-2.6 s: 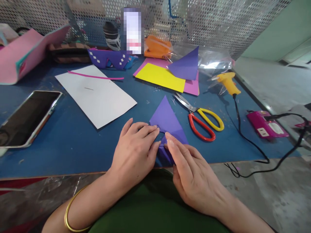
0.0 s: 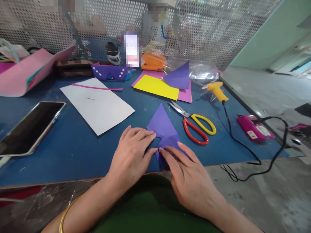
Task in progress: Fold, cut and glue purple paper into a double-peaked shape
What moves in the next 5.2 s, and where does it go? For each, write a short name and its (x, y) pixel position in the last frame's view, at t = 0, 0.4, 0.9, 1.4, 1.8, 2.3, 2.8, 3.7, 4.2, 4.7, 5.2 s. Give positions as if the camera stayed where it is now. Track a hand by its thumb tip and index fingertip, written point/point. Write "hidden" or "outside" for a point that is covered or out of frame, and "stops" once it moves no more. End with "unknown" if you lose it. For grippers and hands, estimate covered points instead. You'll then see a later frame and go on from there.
left hand: (154, 145)/(157, 135) (143, 146)/(157, 138) (141, 146)/(156, 139) (143, 148)/(156, 139) (143, 147)/(157, 139) (147, 154)/(160, 149) (146, 156)/(160, 150) (146, 156)/(160, 149) (148, 156)/(159, 148) (149, 162)/(159, 148) (149, 163)/(156, 155)
right hand: (174, 169)/(161, 152) (171, 167)/(159, 152) (164, 163)/(153, 151) (168, 169)/(156, 152) (180, 174)/(167, 148) (175, 174)/(163, 152) (191, 180)/(179, 162) (162, 138)/(154, 132) (165, 137)/(155, 131) (173, 160)/(161, 149) (169, 162)/(161, 149)

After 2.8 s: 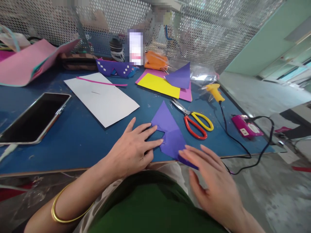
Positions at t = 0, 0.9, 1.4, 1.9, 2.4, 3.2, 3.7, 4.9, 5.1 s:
left hand: (151, 147)/(163, 142) (151, 147)/(164, 142) (153, 147)/(163, 141) (154, 152)/(162, 141) (154, 153)/(160, 146) (156, 156)/(164, 146) (154, 156)/(164, 146) (152, 161)/(164, 146) (151, 162)/(164, 146)
right hand: (193, 167)/(183, 151) (166, 132)/(158, 127) (169, 130)/(159, 125) (176, 151)/(165, 141) (172, 153)/(164, 142) (177, 156)/(166, 147) (181, 159)/(169, 151) (172, 135)/(161, 121) (183, 126)/(186, 112)

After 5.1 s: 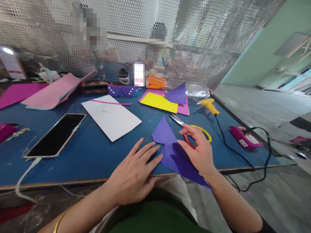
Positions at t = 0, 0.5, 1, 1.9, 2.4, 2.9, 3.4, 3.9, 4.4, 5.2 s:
left hand: (153, 174)/(165, 158) (147, 155)/(154, 151) (145, 154)/(151, 151) (145, 156)/(151, 152) (148, 151)/(154, 149) (162, 111)/(163, 109) (158, 109)/(157, 113) (158, 110)/(157, 112) (157, 108)/(153, 111) (159, 112)/(156, 114)
right hand: (181, 139)/(183, 126) (189, 142)/(188, 136) (192, 143)/(189, 136) (192, 141)/(192, 136) (189, 123)/(186, 119) (172, 111)/(162, 108) (175, 112)/(161, 109) stops

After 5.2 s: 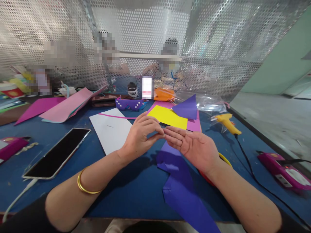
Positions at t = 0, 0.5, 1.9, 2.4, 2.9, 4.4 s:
purple double-peaked folded paper: (178, 177) (178, 177) (178, 177) (178, 177) (179, 178) (161, 153)
left hand: (165, 134)/(162, 136) (165, 132)/(161, 137) (150, 121)/(150, 127) (161, 132)/(160, 136) (163, 146)/(155, 145) (127, 175)/(126, 161)
right hand: (184, 133)/(169, 128) (185, 131)/(170, 128) (184, 133)/(169, 127) (182, 137)/(166, 130) (184, 128)/(173, 124) (171, 136)/(171, 132)

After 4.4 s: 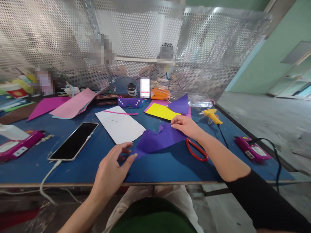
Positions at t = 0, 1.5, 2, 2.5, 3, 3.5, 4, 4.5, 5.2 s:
purple double-peaked folded paper: (159, 139) (155, 153) stops
yellow hot glue gun: (212, 115) (212, 115) (212, 113) (211, 113) (202, 127) (186, 152) (181, 153) stops
left hand: (135, 152)/(132, 145) (160, 172)/(155, 147) (158, 145)/(157, 146) (157, 143)/(157, 143) (158, 142)/(158, 144) (158, 143)/(159, 144) (158, 144)/(161, 144) stops
right hand: (167, 126)/(166, 123) (163, 159)/(161, 142) (210, 119)/(216, 114) (208, 119)/(212, 115) unknown

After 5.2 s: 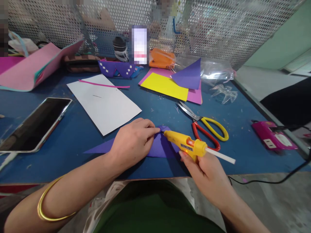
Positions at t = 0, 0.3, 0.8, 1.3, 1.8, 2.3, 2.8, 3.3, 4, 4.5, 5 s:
yellow hot glue gun: (188, 144) (188, 145) (190, 145) (198, 145) (263, 111) (231, 89) (233, 92) stops
left hand: (153, 133)/(160, 132) (152, 133)/(160, 132) (152, 134)/(160, 132) (153, 138)/(159, 134) (154, 141)/(163, 133) (153, 142)/(162, 134) (151, 140)/(160, 137) (151, 142)/(160, 139) (152, 145)/(158, 142) stops
right hand: (181, 152)/(185, 166) (181, 152)/(181, 160) (182, 153)/(182, 162) (188, 151)/(190, 169) (249, 114)/(234, 116) (223, 92)/(230, 87) (168, 123)/(167, 118) (161, 130)/(162, 125) (160, 131)/(162, 126) stops

